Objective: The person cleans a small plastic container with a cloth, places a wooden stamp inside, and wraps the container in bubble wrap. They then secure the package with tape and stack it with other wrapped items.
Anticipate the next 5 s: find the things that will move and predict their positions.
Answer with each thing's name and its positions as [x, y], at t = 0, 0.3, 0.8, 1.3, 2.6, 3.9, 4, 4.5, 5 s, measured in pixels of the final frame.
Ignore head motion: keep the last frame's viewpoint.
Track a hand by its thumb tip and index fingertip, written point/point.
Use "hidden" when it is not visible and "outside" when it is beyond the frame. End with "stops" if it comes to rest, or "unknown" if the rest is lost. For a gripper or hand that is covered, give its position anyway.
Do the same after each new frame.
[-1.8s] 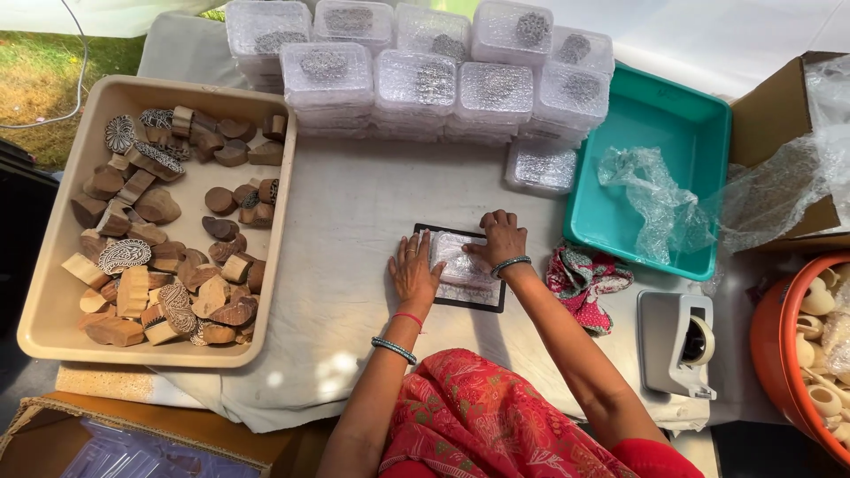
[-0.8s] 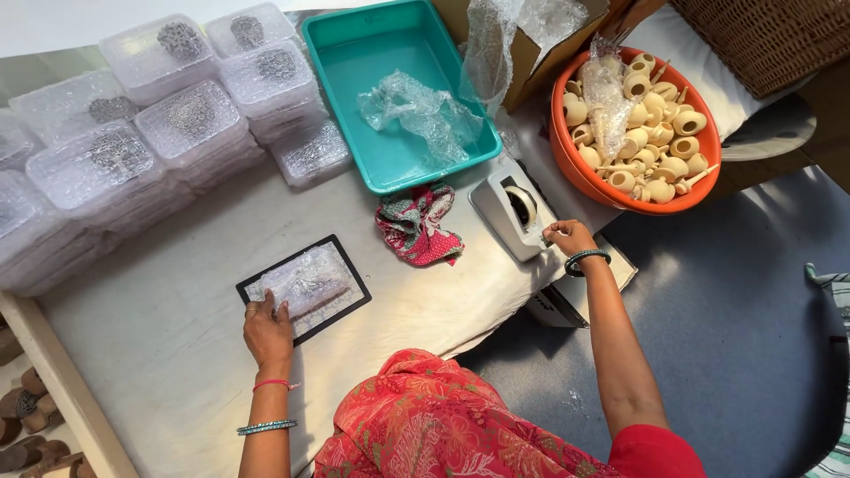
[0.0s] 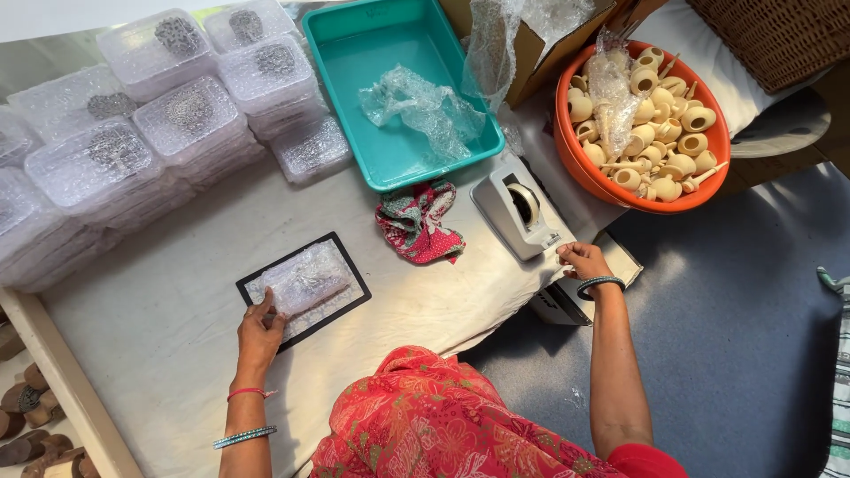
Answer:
clear plastic box packed with bubble wrap and a stamp: [307, 280] [307, 280] [292, 293] [281, 306] [300, 290] [299, 293] [300, 294] [302, 325] [245, 282]
strip of clear tape: [555, 248] [554, 245] [544, 241] [282, 296] hidden hidden hidden hidden hidden
left hand: [283, 314]/[272, 289] [288, 308]/[275, 285] [294, 309]/[279, 285] [295, 313]/[280, 289] [293, 309]/[279, 289] [317, 315]/[275, 285] [319, 305]/[273, 284] [280, 325]/[277, 313] [230, 348]/[242, 333]
right hand: [557, 247]/[558, 254] [559, 248]/[560, 250] [545, 244]/[550, 240] [294, 298]/[300, 293] [346, 270]/[343, 252] [346, 306]/[325, 249] [348, 306]/[325, 251] [337, 299]/[330, 254] [307, 252]/[311, 252]

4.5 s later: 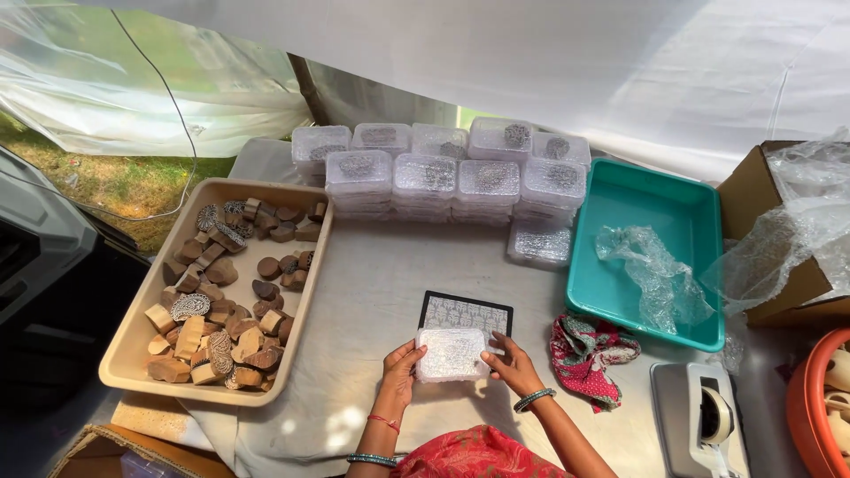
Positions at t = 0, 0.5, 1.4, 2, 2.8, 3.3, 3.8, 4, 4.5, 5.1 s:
clear plastic box packed with bubble wrap and a stamp: [450, 355] [442, 298] [435, 145] [424, 139] [418, 146] [424, 142] stops
red patterned cloth: [590, 358] [590, 358] [590, 358] [590, 358] [590, 358] [590, 358] [590, 358] [579, 361] [577, 341] [576, 323]
left hand: [423, 346]/[425, 337] [387, 334]/[397, 331] [402, 388]/[410, 391] [399, 392]/[407, 396] [396, 386]/[405, 391] [394, 365]/[404, 370] [370, 383]/[373, 379] [392, 387]/[385, 372] [271, 465]/[267, 455] outside
right hand: [477, 360]/[492, 325] [480, 310]/[480, 313] [470, 152]/[482, 146] [438, 177]/[437, 128] [436, 177]/[426, 135] [485, 382]/[487, 358] [548, 365]/[548, 363] [561, 365]/[569, 350] unknown

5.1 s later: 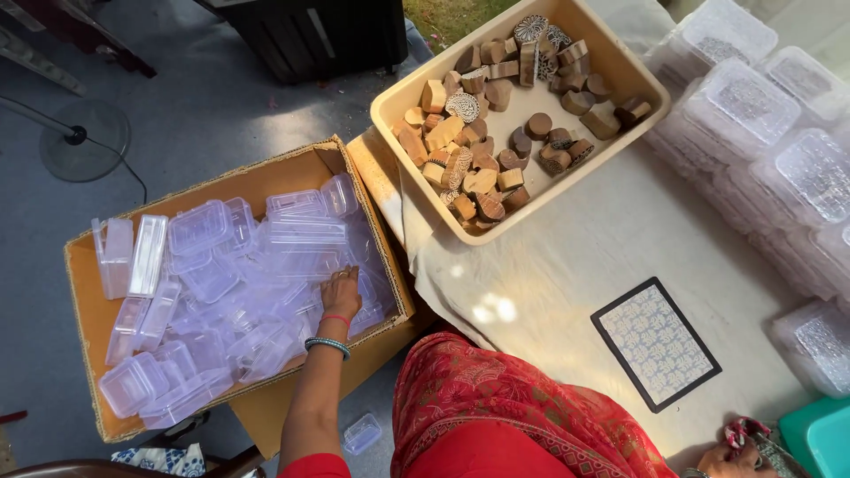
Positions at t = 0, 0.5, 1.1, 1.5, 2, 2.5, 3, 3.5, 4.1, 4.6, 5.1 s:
red patterned cloth: [754, 442] outside [815, 473] [730, 405] [834, 435] [807, 408] [766, 410] [768, 407] [765, 412] [803, 419] [813, 395]
empty clear plastic box with hinged lid: hidden [364, 276] [654, 355] [663, 364] [679, 367] [663, 371] [698, 348] [688, 338] [681, 341] [687, 357] [697, 348]
left hand: [358, 292]/[356, 270] [337, 260]/[327, 262] [664, 325]/[643, 320] [691, 333]/[694, 341] [678, 354]/[693, 343] [669, 365]/[688, 356] [699, 314]/[716, 306] [693, 309]/[707, 303] [689, 307]/[701, 309] [690, 352]/[703, 347] [703, 326]/[716, 331]
right hand: [731, 445]/[746, 432] [708, 455]/[725, 445] [784, 469]/[808, 464] [671, 373]/[665, 370] [746, 407]/[756, 399] [698, 386]/[716, 371] [652, 387]/[656, 367] [656, 388]/[664, 365] [643, 391]/[668, 373] [730, 369]/[746, 354] [726, 365]/[752, 351]

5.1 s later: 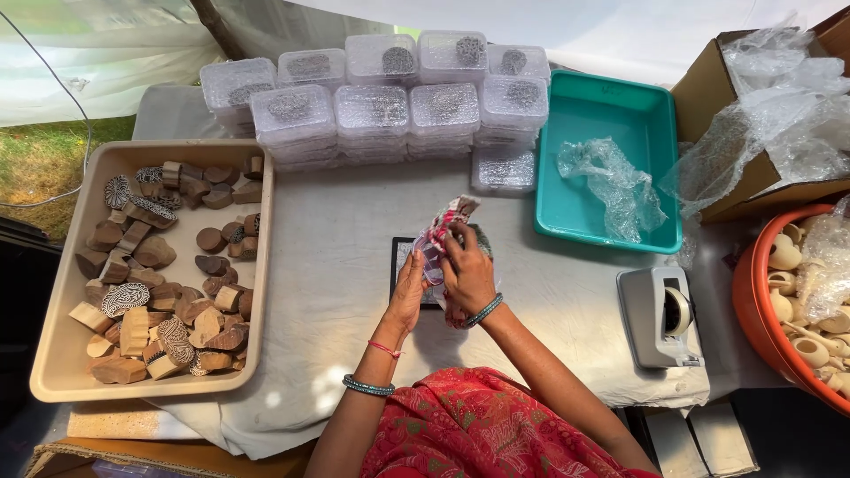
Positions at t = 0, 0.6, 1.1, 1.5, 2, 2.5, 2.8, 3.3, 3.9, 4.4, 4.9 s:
red patterned cloth: [454, 246] [464, 260] [489, 256] [453, 262] [456, 255] [452, 261] [447, 277] [479, 332] [486, 277] [471, 294] [506, 247]
empty clear plastic box with hinged lid: [433, 262] [445, 249] [426, 240] [436, 241] [437, 235] [447, 241] [461, 243] [412, 224] [456, 253] [465, 252] [433, 224]
left hand: [415, 251]/[433, 238] [402, 217]/[426, 219] [400, 230]/[414, 230] [410, 240]/[424, 240] [410, 227]/[426, 232] [427, 222]/[429, 233] [437, 225]/[438, 234] [376, 230]/[394, 229] [423, 240]/[437, 247] [432, 237]/[441, 222] [395, 234]/[415, 235]
right hand: [449, 256]/[448, 233] [461, 271]/[452, 248] [499, 233]/[499, 220] [445, 265]/[458, 240] [462, 274]/[453, 249] [460, 283]/[450, 257] [451, 295]/[451, 275] [491, 312]/[479, 299] [498, 248]/[482, 237] [474, 248]/[451, 250] [511, 244]/[512, 235]

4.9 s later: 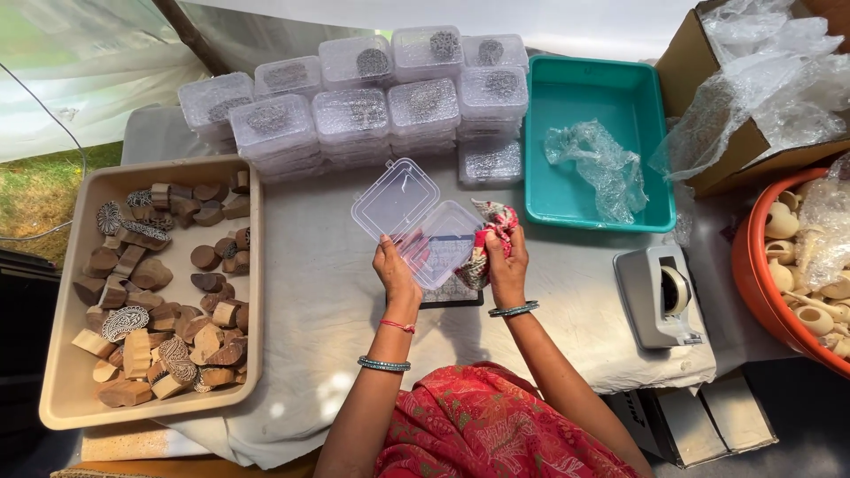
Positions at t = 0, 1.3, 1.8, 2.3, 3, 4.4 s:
red patterned cloth: [489, 239] [487, 272] [498, 265] [439, 256] [475, 249] [446, 239]
empty clear plastic box with hinged lid: [417, 223] [426, 230] [423, 242] [426, 282] [425, 261] [431, 242]
left hand: [380, 236]/[400, 235] [420, 251]/[424, 252] [407, 249]/[406, 240] [424, 260]/[408, 226] [401, 251]/[402, 250] [406, 244]/[410, 242]
right hand: [494, 236]/[494, 227] [489, 269]/[487, 254] [513, 237]/[502, 234] [412, 281]/[406, 266] [472, 260]/[473, 241] [462, 229]/[451, 215]

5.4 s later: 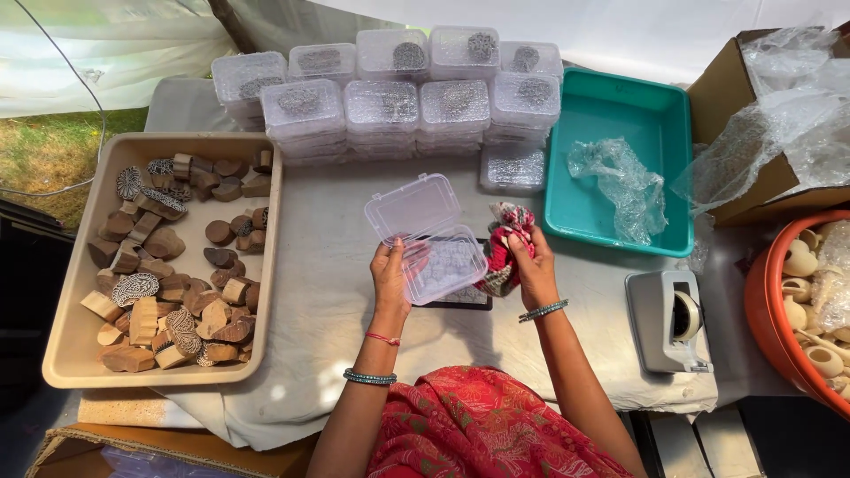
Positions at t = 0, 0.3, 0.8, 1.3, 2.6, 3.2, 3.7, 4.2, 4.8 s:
red patterned cloth: [506, 247] [467, 257] [466, 296] [473, 245] [575, 290] stops
empty clear plastic box with hinged lid: [428, 239] [462, 256] [475, 271] [413, 239] [458, 268] [447, 262] [445, 255] [452, 242] [442, 226]
left hand: [399, 241]/[405, 238] [433, 242]/[435, 222] [454, 251]/[450, 237] [410, 246]/[405, 251] [434, 254]/[436, 242] [428, 296]/[417, 268] [428, 298]/[418, 271] [376, 286]/[369, 264] [261, 248]/[254, 225]
right hand: [504, 243]/[499, 233] [494, 234]/[472, 230] [461, 259]/[446, 259] [463, 272]/[465, 257] [493, 263]/[515, 231] [468, 247]/[468, 246] [467, 259]/[486, 238] [474, 258]/[490, 244] [482, 278]/[498, 264]

